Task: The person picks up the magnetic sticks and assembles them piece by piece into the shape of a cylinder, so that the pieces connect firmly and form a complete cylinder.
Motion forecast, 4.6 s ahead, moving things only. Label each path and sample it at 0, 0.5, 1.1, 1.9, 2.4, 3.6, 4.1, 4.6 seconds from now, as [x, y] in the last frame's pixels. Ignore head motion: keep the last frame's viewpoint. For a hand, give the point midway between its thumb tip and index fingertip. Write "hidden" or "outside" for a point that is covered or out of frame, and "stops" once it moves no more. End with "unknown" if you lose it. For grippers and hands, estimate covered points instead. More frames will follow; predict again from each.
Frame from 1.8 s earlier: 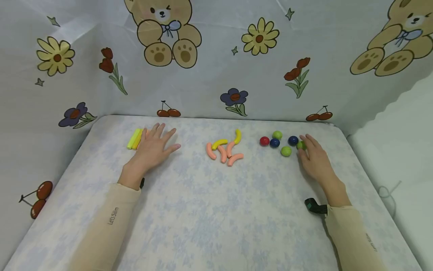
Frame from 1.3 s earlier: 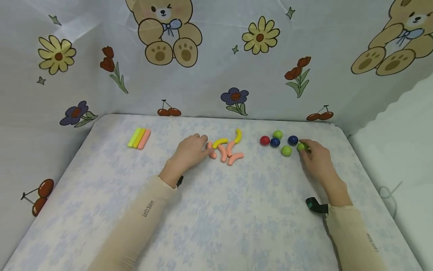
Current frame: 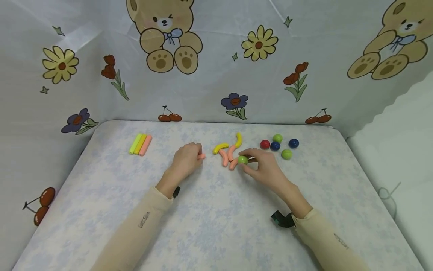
pink curved magnetic stick: [202, 157] [206, 168] [211, 173] [194, 178] [197, 176] [204, 178] stops
green magnetic ball: [243, 160] [219, 172] [219, 173] [206, 165] [202, 161] stops
red magnetic ball: [265, 145] [265, 145] [265, 145] [265, 145] [263, 145] [217, 178] [214, 183] [213, 183]
left hand: [205, 158] [209, 170] [215, 173] [203, 170] [203, 163] stops
right hand: [243, 161] [220, 172] [220, 173] [270, 142] [266, 147] [217, 181] [214, 184] [231, 166]

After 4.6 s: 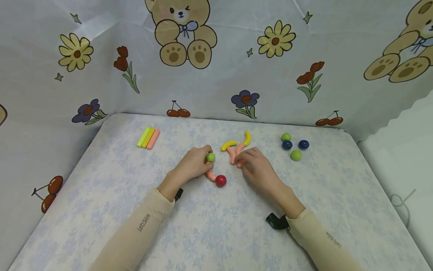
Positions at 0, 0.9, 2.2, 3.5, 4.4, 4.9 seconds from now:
pink curved magnetic stick: [210, 175] [213, 186] [194, 185] [207, 192] [212, 200] [209, 204]
pink curved magnetic stick: [240, 163] [236, 169] [217, 167] [211, 164] [219, 171] [212, 173]
green magnetic ball: [210, 157] [222, 169] hidden [199, 178] [204, 187] [199, 190]
red magnetic ball: [221, 181] [220, 197] [201, 194] [223, 193] [229, 201] [226, 202]
blue magnetic ball: [304, 145] [304, 145] [303, 144] [241, 160] [228, 172] [221, 173]
left hand: [214, 160] [227, 172] [219, 169] [213, 167] [232, 175] [228, 177]
right hand: [240, 164] [234, 170] [304, 139] [242, 159] [238, 159] [235, 161]

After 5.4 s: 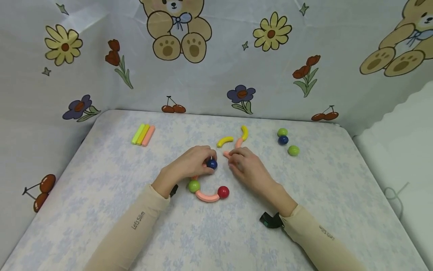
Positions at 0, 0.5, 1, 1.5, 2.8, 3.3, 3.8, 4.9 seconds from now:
pink curved magnetic stick: [207, 198] [209, 195] [208, 196] [210, 188] [228, 176] stops
pink curved magnetic stick: [195, 178] [196, 176] hidden hidden [203, 175] [205, 169] [204, 167] [202, 166]
pink curved magnetic stick: [227, 155] [226, 165] [224, 168] [225, 168] [217, 154] [219, 150] stops
green magnetic ball: [194, 185] [196, 183] [195, 185] [193, 185] [215, 181] [217, 177] [216, 175] [213, 176]
red magnetic ball: [223, 192] [225, 189] [225, 192] [221, 175] [230, 159] hidden hidden hidden
blue magnetic ball: [212, 164] [212, 162] [211, 162] [209, 161] [205, 156] [206, 154] stops
lime straight magnetic stick: [138, 134] [138, 134] [138, 134] [138, 134] [138, 134] [138, 134] [141, 130] [184, 128]
left hand: [217, 169] [218, 166] [219, 166] [218, 167] [212, 158] [169, 128] [137, 129] [184, 130]
right hand: [232, 165] [229, 166] [219, 174] [220, 176] [231, 160] [220, 169] [221, 171] [224, 173]

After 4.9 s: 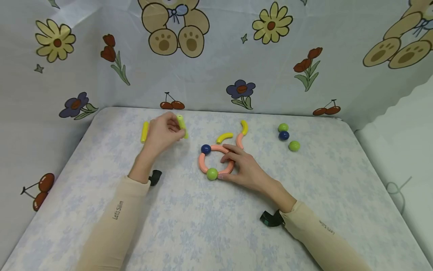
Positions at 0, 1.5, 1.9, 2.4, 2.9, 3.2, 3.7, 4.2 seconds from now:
pink curved magnetic stick: [227, 170] [211, 190] [209, 194] [203, 183] [202, 177] [203, 172] [203, 172] [200, 169]
pink curved magnetic stick: [202, 163] [201, 167] [207, 166] [211, 159] [214, 155] [217, 152] stops
pink curved magnetic stick: [219, 148] [228, 174] [231, 181] [229, 180] [227, 177] [227, 176] [227, 176] [224, 176]
green magnetic ball: [212, 174] [198, 179] [198, 179] [199, 168] [201, 161] [204, 156] stops
red magnetic ball: hidden [227, 185] [225, 192] [219, 188] [216, 184] [215, 180] [215, 180] [210, 178]
blue magnetic ball: [206, 149] [217, 161] [221, 164] [225, 161] [228, 160] stops
lime straight magnetic stick: [182, 126] [218, 149] [224, 153] [228, 151] [231, 149] stops
yellow straight magnetic stick: [145, 131] [145, 131] [145, 131] [146, 127] [140, 123] [164, 119] [204, 141] [203, 143]
left hand: [183, 127] [218, 158] [199, 143] [146, 129] [142, 128] [166, 123] [207, 146] [206, 154]
right hand: [224, 171] [225, 162] [224, 167] [228, 164] stops

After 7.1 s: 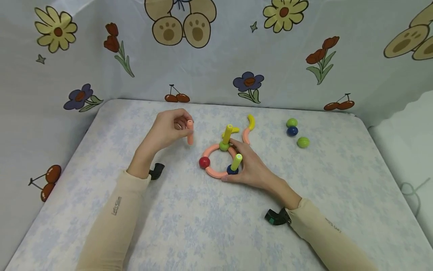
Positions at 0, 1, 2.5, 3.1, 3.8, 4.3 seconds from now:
pink curved magnetic stick: [210, 149] [215, 146] [207, 147] [211, 160] [219, 168] [214, 170]
pink curved magnetic stick: [233, 153] [234, 152] [226, 147] [233, 161] [244, 169] [242, 168]
pink curved magnetic stick: [215, 174] [216, 173] [219, 171] [221, 187] [230, 194] [231, 194]
green magnetic ball: [224, 146] [225, 145] [214, 143] [222, 155] [231, 161] [230, 161]
green magnetic ball: [303, 142] [303, 142] [302, 140] [262, 132] [238, 140] [236, 140]
red magnetic ball: [204, 163] [206, 162] [203, 166] [206, 178] [215, 186] [215, 186]
blue magnetic ball: [232, 169] [233, 168] [232, 161] [236, 179] [246, 186] [246, 185]
lime straight magnetic stick: [237, 162] [237, 161] [235, 151] [240, 170] [251, 178] [251, 176]
yellow straight magnetic stick: [227, 135] [229, 134] [216, 131] [225, 144] [233, 153] [232, 153]
pink straight magnetic stick: [190, 132] [206, 150] [203, 155] [205, 168] [216, 177] [216, 177]
left hand: [194, 128] [210, 160] [210, 148] [218, 159] [235, 162] [234, 162]
right hand: [228, 159] [227, 158] [304, 142] [264, 132] [241, 144] [246, 143]

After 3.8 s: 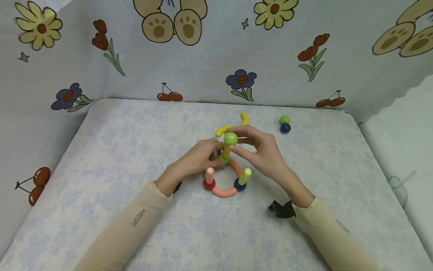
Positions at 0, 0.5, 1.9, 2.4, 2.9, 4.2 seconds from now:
pink curved magnetic stick: [213, 166] [208, 168] [206, 170] [203, 164] stops
pink curved magnetic stick: [237, 167] [236, 166] [232, 160] [226, 151] stops
pink curved magnetic stick: [224, 193] [225, 192] [226, 188] [228, 177] stops
pink curved magnetic stick: [240, 137] [240, 139] [248, 138] [251, 135] [250, 136] [250, 141]
green magnetic ball: [225, 160] [223, 159] [219, 155] [211, 149] stops
green magnetic ball: [231, 139] [229, 138] [225, 135] [215, 126] stops
blue magnetic ball: [239, 184] [240, 183] [239, 176] [236, 162] stops
blue magnetic ball: [286, 128] [286, 128] [286, 128] [286, 128] [286, 128] [260, 125]
lime straight magnetic stick: [245, 176] [244, 174] [244, 166] [239, 151] stops
yellow straight magnetic stick: [227, 151] [225, 151] [221, 147] [213, 140] stops
pink straight magnetic stick: [210, 175] [210, 175] [210, 173] [211, 167] stops
left hand: [229, 161] [227, 160] [223, 157] [216, 149] stops
right hand: [234, 142] [239, 141] [249, 136] [252, 133] [251, 136] [261, 126]

